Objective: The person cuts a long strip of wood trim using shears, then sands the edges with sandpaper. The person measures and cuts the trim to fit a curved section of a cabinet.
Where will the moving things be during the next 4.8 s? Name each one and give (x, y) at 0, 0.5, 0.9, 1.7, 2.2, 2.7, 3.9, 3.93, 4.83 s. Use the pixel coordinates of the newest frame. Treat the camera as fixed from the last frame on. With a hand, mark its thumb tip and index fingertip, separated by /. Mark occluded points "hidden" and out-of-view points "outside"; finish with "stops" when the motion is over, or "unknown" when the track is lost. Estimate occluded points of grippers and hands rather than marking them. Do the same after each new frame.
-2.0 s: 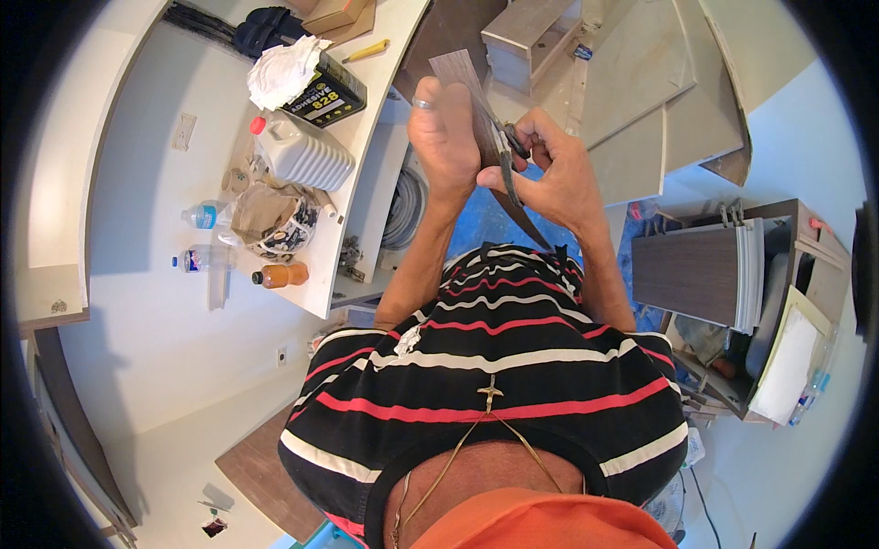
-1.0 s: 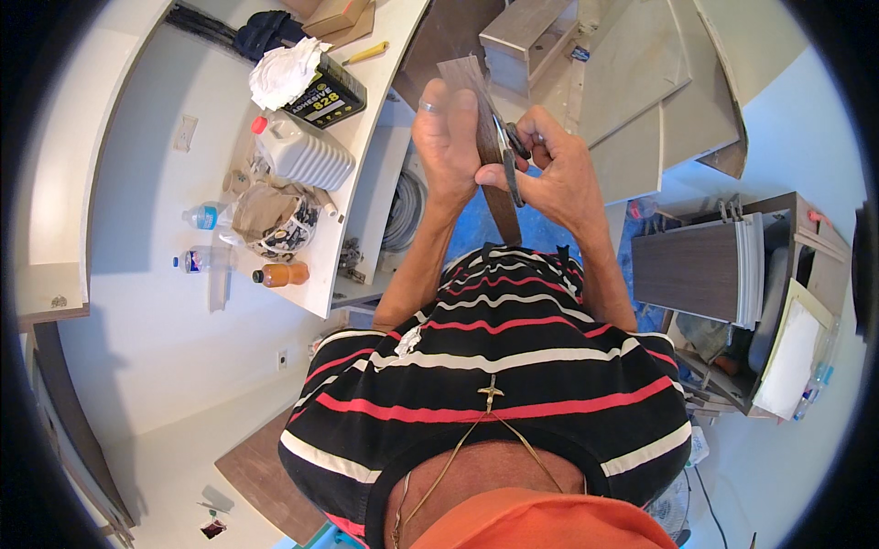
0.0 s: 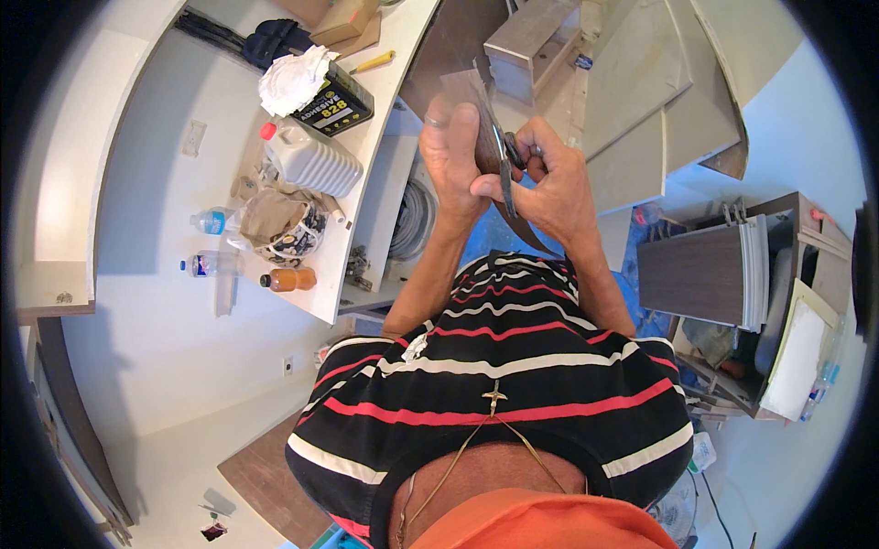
long wood-grain trim strip: (488, 151) (484, 152) (477, 155) (478, 155) (472, 158) (402, 172) (300, 343) (303, 345) (339, 344)
black-handled metal shears: (504, 161) (500, 158) (495, 165) (498, 162) (491, 163) (424, 173) hidden hidden hidden
left hand: (463, 107)/(474, 114) (455, 115)/(461, 127) (449, 112)/(453, 129) (450, 112)/(455, 125) (448, 127)/(462, 121) (372, 148)/(381, 149) (281, 341)/(287, 339) (283, 346)/(289, 343) (317, 349)/(324, 348)
right hand: (470, 190)/(524, 167) (473, 183)/(522, 162) (468, 197)/(511, 166) (468, 191)/(519, 167) (460, 194)/(511, 167) (402, 203)/(444, 179) (294, 216)/(295, 216) (293, 212)/(293, 214) (286, 220)/(269, 215)

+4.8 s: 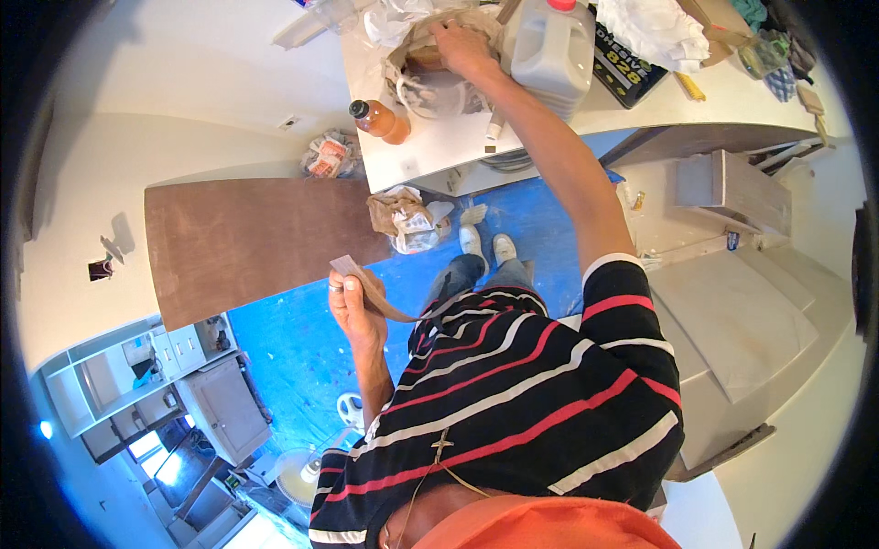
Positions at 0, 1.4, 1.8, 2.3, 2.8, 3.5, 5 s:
long wood-grain trim strip: (375, 296) (255, 412) (231, 409) (214, 422) (221, 448) (237, 489) outside
dark folded sandpaper sheet: hidden (225, 332) (224, 396) (205, 415) (212, 444) (232, 488) outside
left hand: (349, 279)/(356, 278) (239, 407)/(242, 403) (230, 411)/(232, 408) (212, 425)/(213, 422) (219, 451)/(221, 449) (237, 491)/(237, 489) outside
right hand: (445, 55)/(435, 31) (216, 326)/(222, 321) (215, 391)/(218, 389) (150, 419)/(144, 416) unknown

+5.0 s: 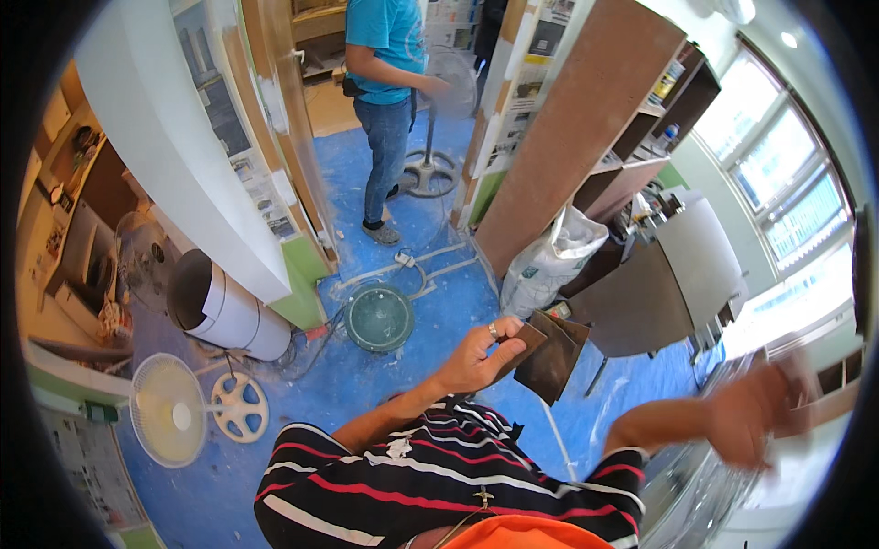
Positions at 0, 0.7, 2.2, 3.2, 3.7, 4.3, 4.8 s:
long wood-grain trim strip: (516, 351) (507, 163) (448, 55) (439, 53) (426, 48) (405, 30) (401, 34)
dark folded sandpaper sheet: (552, 357) (526, 155) (458, 43) (458, 43) (459, 75) (453, 69) (412, 28)
left hand: (519, 342)/(518, 348) (507, 162)/(508, 163) (449, 55)/(450, 58) (431, 43)/(434, 49) (416, 39)/(418, 43) (400, 26)/(401, 29) (401, 33)/(400, 34)
right hand: (744, 374)/(759, 301) (538, 151)/(506, 139) (460, 42)/(456, 39) (465, 35)/(455, 36) (461, 72)/(456, 75) (456, 61)/(449, 70) (414, 21)/(406, 26)

